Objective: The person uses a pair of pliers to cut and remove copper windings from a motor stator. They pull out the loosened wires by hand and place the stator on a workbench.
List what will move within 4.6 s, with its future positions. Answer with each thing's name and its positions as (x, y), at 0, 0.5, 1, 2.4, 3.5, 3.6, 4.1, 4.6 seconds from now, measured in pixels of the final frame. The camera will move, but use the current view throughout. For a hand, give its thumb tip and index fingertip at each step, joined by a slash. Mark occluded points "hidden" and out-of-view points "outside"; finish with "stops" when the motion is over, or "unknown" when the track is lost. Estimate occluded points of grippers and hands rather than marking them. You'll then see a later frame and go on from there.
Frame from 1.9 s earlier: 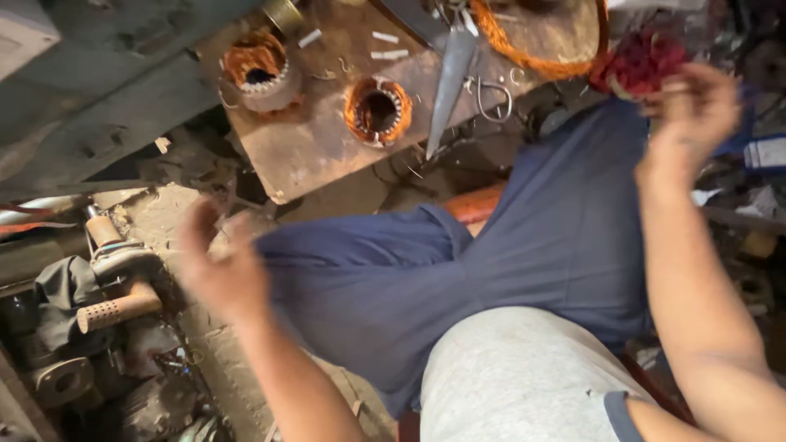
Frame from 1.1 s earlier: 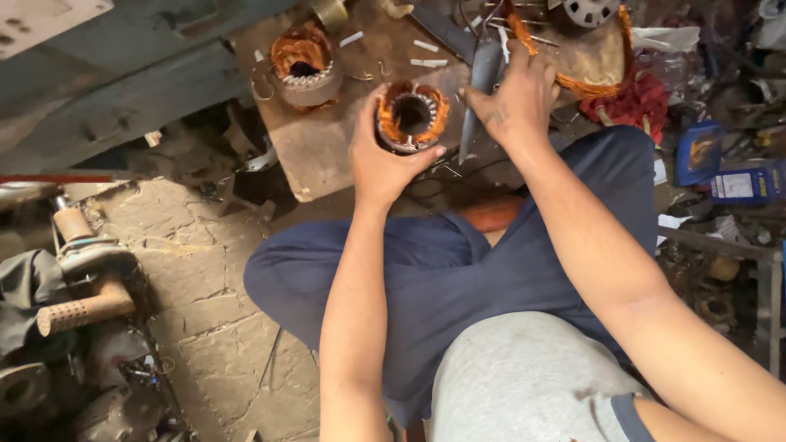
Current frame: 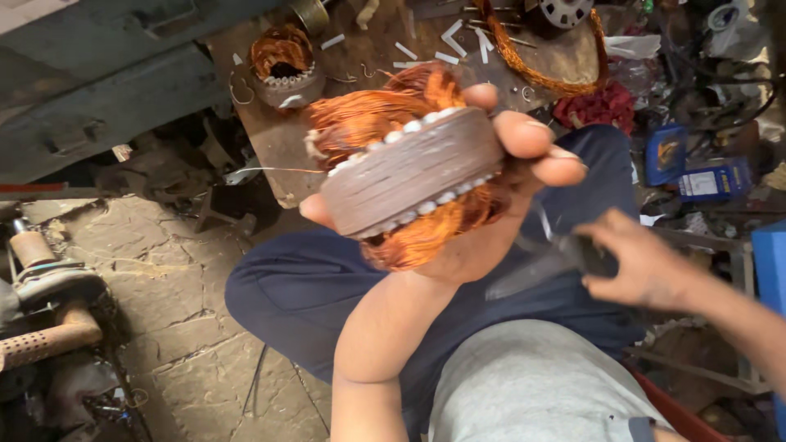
motor stator with copper windings: (411, 169) (453, 161) (432, 154) (468, 125) (399, 159) (411, 161) (424, 160) (427, 162)
large metal scissors: (575, 255) (560, 281) (560, 281) (565, 284) (718, 258) (679, 256) (632, 268) (637, 288)
left hand: (307, 215)/(484, 113) (339, 206)/(514, 113) (323, 212)/(478, 74) (404, 259)/(446, 131) (324, 256)/(419, 66) (349, 259)/(422, 64) (357, 235)/(432, 82) (357, 228)/(441, 92)
right hand: (584, 283)/(575, 229) (536, 365)/(565, 301) (446, 248)/(459, 234) (553, 266)/(565, 222) (739, 268)/(751, 245) (718, 280)/(738, 247) (600, 263)/(607, 237) (578, 267)/(597, 253)

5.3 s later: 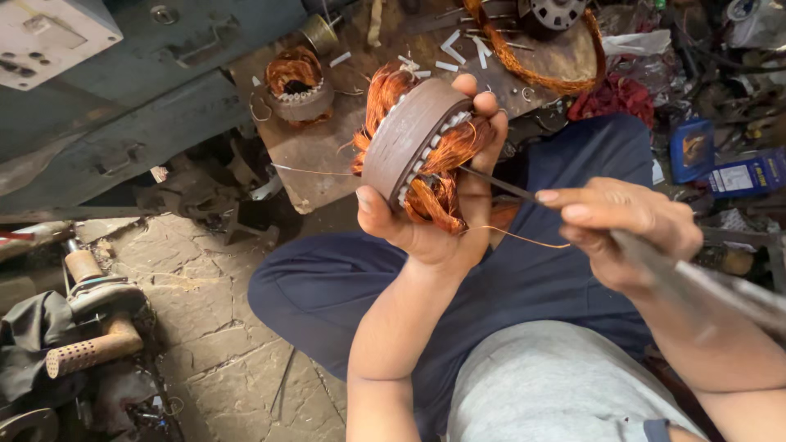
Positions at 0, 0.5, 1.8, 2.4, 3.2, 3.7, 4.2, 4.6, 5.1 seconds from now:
motor stator with copper windings: (418, 145) (402, 158) (449, 156) (455, 153) (455, 151) (398, 162) (421, 166) (470, 168) (480, 181)
large metal scissors: (612, 231) (597, 231) (612, 261) (606, 261) (604, 268) (640, 244) (609, 224) (580, 212) (580, 212)
left hand: (354, 200)/(434, 104) (338, 207)/(421, 116) (375, 203)/(462, 117) (373, 191)/(477, 123) (371, 190)/(475, 121) (317, 220)/(424, 119) (331, 231)/(444, 123) (386, 224)/(489, 125) (391, 246)/(491, 130)
right hand: (565, 226)/(570, 205) (549, 228)/(556, 216) (573, 243)/(578, 239) (565, 251)/(580, 237) (556, 241)/(572, 240) (617, 267)/(626, 233) (617, 256)/(616, 196) (515, 230)/(536, 223) (516, 224)/(538, 217)

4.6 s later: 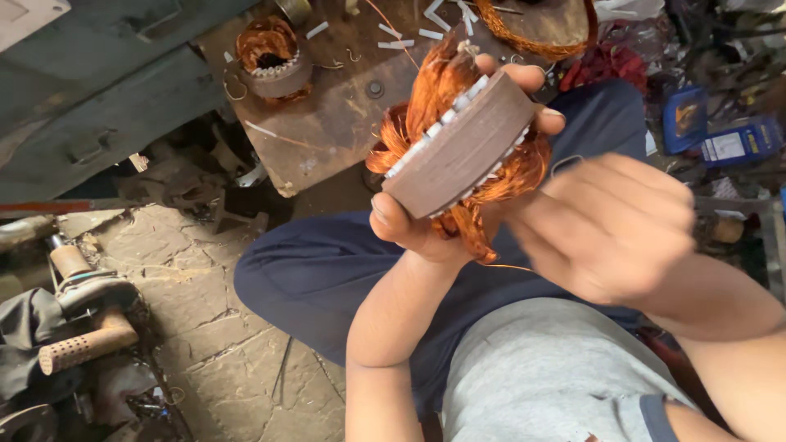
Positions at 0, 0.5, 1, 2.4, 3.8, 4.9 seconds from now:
motor stator with copper windings: (461, 145) (472, 159) (378, 154) (394, 141) (348, 107) (332, 71)
large metal scissors: (567, 166) (567, 166) (567, 166) (567, 166) (545, 225) (521, 227)
left hand: (370, 212)/(480, 95) (376, 235)/(482, 100) (297, 241)/(383, 71) (296, 225)/(411, 78) (350, 175)/(351, 73) (289, 100)/(304, 26)
right hand: (511, 211)/(534, 203) (511, 203)/(535, 195) (452, 85)/(466, 71) (434, 193)/(438, 173) (548, 245)/(555, 218) (472, 207)/(473, 189)

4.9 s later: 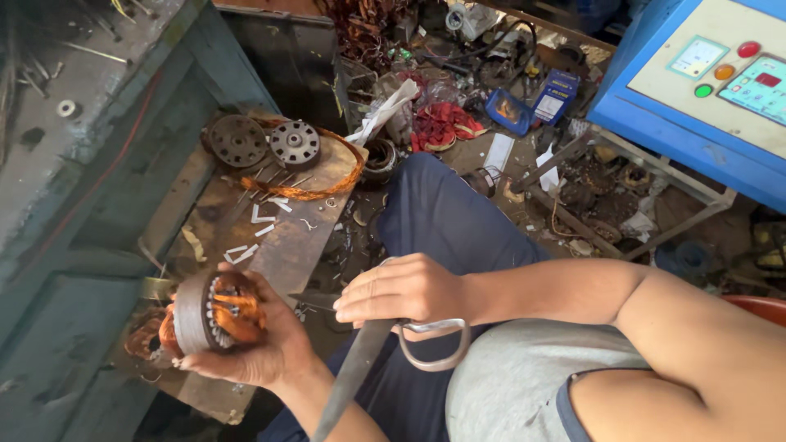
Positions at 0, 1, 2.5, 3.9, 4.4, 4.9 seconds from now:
motor stator with copper windings: (215, 313) (242, 302) (234, 343) (226, 362) (233, 300) (274, 266)
large metal scissors: (381, 322) (387, 349) (405, 325) (498, 227) (478, 249) (449, 298)
left hand: (191, 362)/(182, 300) (206, 360)/(235, 261) (228, 396)/(227, 295) (217, 425)/(204, 319) (205, 376)/(209, 288) (262, 321)/(272, 244)
right hand: (362, 321)/(346, 316) (371, 339)/(347, 340) (375, 336)/(366, 322) (507, 229)/(498, 223) (481, 254)/(464, 234) (310, 278)/(290, 274)

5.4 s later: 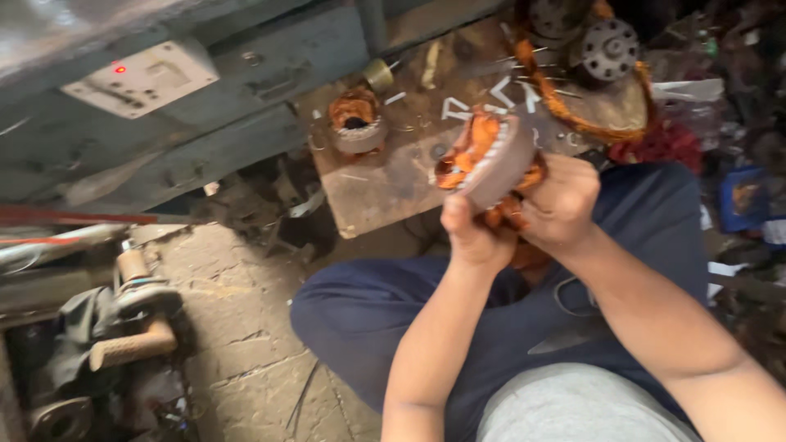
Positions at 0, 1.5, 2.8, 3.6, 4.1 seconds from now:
motor stator with copper windings: (494, 162) (443, 184) (436, 163) (444, 151) (444, 152)
large metal scissors: (587, 322) (587, 322) (654, 306) (555, 302) (554, 305)
left hand: (452, 205)/(475, 133) (356, 216)/(454, 137) (359, 215)/(435, 136) (382, 182)/(443, 134) (380, 183)/(442, 135)
right hand: (490, 189)/(506, 184) (455, 257)/(464, 218) (650, 326)/(656, 304) (571, 338)/(548, 286) (552, 318)/(537, 284)

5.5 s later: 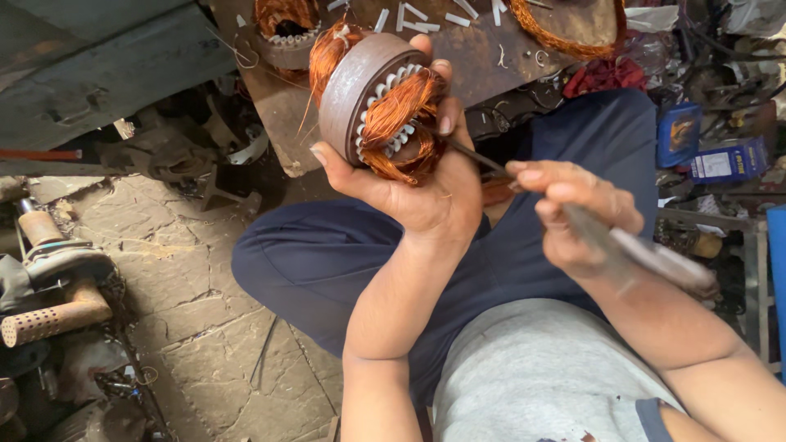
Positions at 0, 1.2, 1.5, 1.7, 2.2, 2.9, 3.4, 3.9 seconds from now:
motor stator with copper windings: (378, 103) (414, 100) (465, 112) (438, 98) (427, 89) (537, 131) (538, 110) (459, 103)
large metal scissors: (567, 209) (584, 246) (578, 216) (641, 238) (603, 224) hidden hidden (574, 194)
left hand: (306, 157)/(377, 64) (337, 137)/(427, 72) (377, 143)/(467, 74) (363, 139)/(444, 64) (349, 151)/(424, 52) (535, 212)/(493, 55) (531, 193)/(499, 67) (386, 162)/(436, 36)
right hand: (552, 214)/(547, 189) (558, 264)/(559, 233) (551, 203)/(562, 189) (634, 243)/(644, 221) (585, 242)/(599, 220) (515, 141)/(522, 108) (512, 127)/(521, 76) (500, 147)/(512, 124)

